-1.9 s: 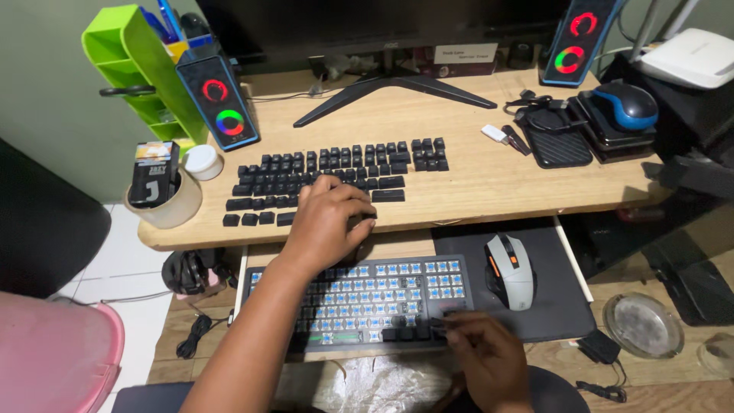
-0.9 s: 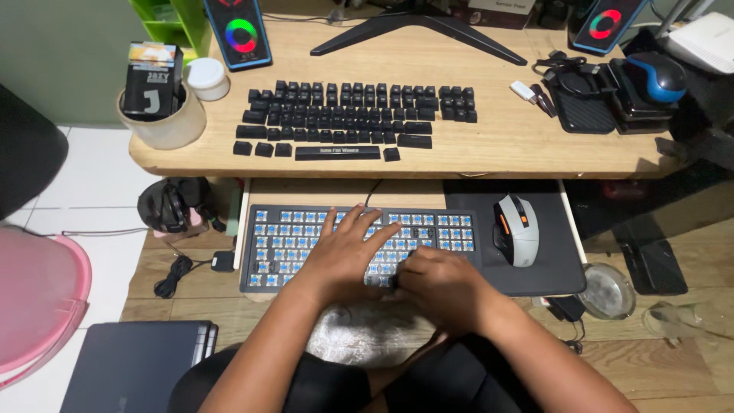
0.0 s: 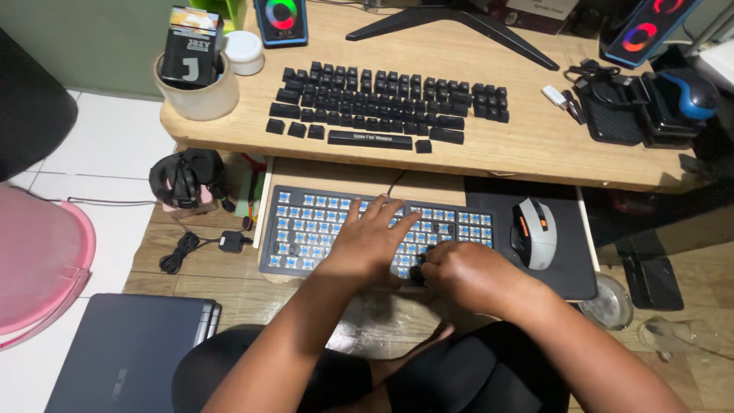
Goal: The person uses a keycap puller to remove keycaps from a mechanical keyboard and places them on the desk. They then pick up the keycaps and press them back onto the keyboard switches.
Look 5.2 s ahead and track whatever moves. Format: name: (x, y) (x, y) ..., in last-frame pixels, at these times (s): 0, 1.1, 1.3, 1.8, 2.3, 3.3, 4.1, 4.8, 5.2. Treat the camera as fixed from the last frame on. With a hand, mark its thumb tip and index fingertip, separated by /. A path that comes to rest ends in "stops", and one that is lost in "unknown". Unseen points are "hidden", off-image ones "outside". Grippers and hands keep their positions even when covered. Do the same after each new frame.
metal keycap puller: hidden (483, 241) (498, 248) (487, 262) (481, 261) hidden hidden (502, 230) (503, 226)
black keycap: (417, 274) (445, 247) (440, 179) (453, 146) (441, 143) stops
black keycap: (444, 269) (444, 269) (444, 269) (444, 269) (444, 269) hidden (435, 273) (480, 233) (476, 224)
left hand: (396, 287)/(416, 213) (449, 261)/(452, 245) (456, 185)/(462, 171) (459, 152)/(459, 142) (443, 151)/(446, 121) (420, 292)/(447, 210) (405, 284)/(429, 208) (455, 255)/(471, 201) (480, 240)/(486, 223)
right hand: (437, 285)/(437, 281) (492, 259)/(501, 253) (504, 261)/(508, 256) (495, 276)/(498, 270) (490, 277)/(492, 272) (445, 281)/(453, 273) (457, 286)/(455, 282) (497, 252)/(524, 239) (506, 243)/(521, 230)

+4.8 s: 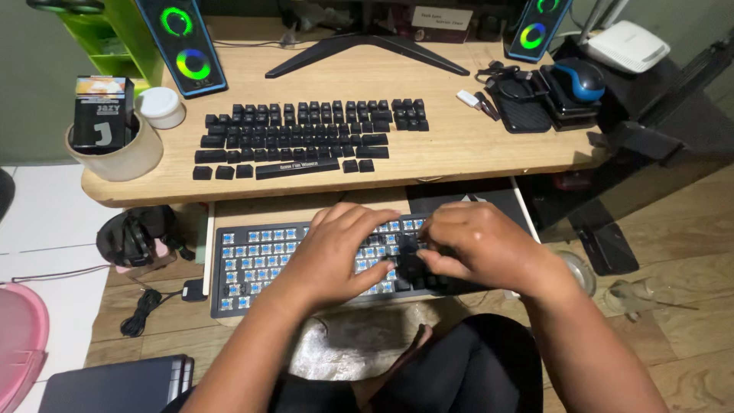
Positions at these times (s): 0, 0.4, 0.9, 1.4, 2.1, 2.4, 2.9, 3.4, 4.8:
metal keycap puller: (420, 240) (425, 235) (449, 245) (462, 241) hidden hidden hidden hidden (461, 240)
black keycap: (407, 244) (402, 238) (377, 180) (380, 165) (386, 163) stops
black keycap: (403, 285) (403, 285) (403, 285) (403, 285) (404, 274) (405, 270) (406, 261) (417, 230) (394, 225)
left hand: (389, 270)/(394, 215) (406, 252)/(409, 235) (399, 183)/(399, 166) (398, 168)/(399, 152) (380, 308)/(388, 220) (372, 310)/(382, 220) (374, 305)/(370, 220) (420, 241)/(425, 219) (436, 217)/(432, 208)
right hand: (420, 261)/(440, 244) (430, 250)/(441, 235) (455, 258)/(459, 250) (468, 253)/(474, 246) (425, 300)/(420, 291) (430, 332)/(415, 290) (428, 290)/(425, 283) (437, 237)/(454, 225) (475, 232)/(475, 238)

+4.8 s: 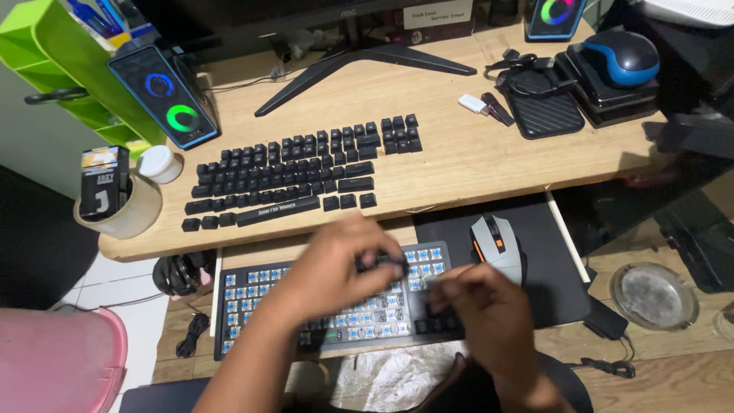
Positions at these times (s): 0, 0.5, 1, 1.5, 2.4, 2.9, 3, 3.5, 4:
metal keycap puller: (434, 293) (448, 252) (406, 178) (375, 197) (363, 203) (362, 234) (361, 235) (355, 238) (343, 237)
black keycap: (330, 203) (329, 203) (327, 203) (325, 204) (331, 203) (307, 207) stops
black keycap: (347, 201) (347, 201) (347, 201) (347, 201) (351, 199) (327, 204) stops
black keycap: (367, 200) (367, 200) (367, 200) (367, 200) (367, 201) (340, 204) stops
black keycap: (383, 263) (394, 193) (394, 191) (394, 191) (394, 191) (394, 191) (394, 191) (380, 195) (358, 201)
left hand: (392, 274)/(390, 264) (386, 207)/(392, 193) (369, 210)/(364, 179) (321, 216)/(317, 202) (342, 209)/(324, 190) (278, 256)/(254, 239) (276, 256)/(249, 241) (277, 260)/(251, 243) (347, 259)/(323, 215)
right hand: (449, 284)/(450, 290) (459, 257)/(460, 262) (413, 184)/(421, 191) (378, 202)/(392, 206) (371, 205)/(378, 208) (366, 244)/(376, 246) (363, 245)/(374, 246) (357, 244)/(369, 245) (348, 246)/(357, 241)

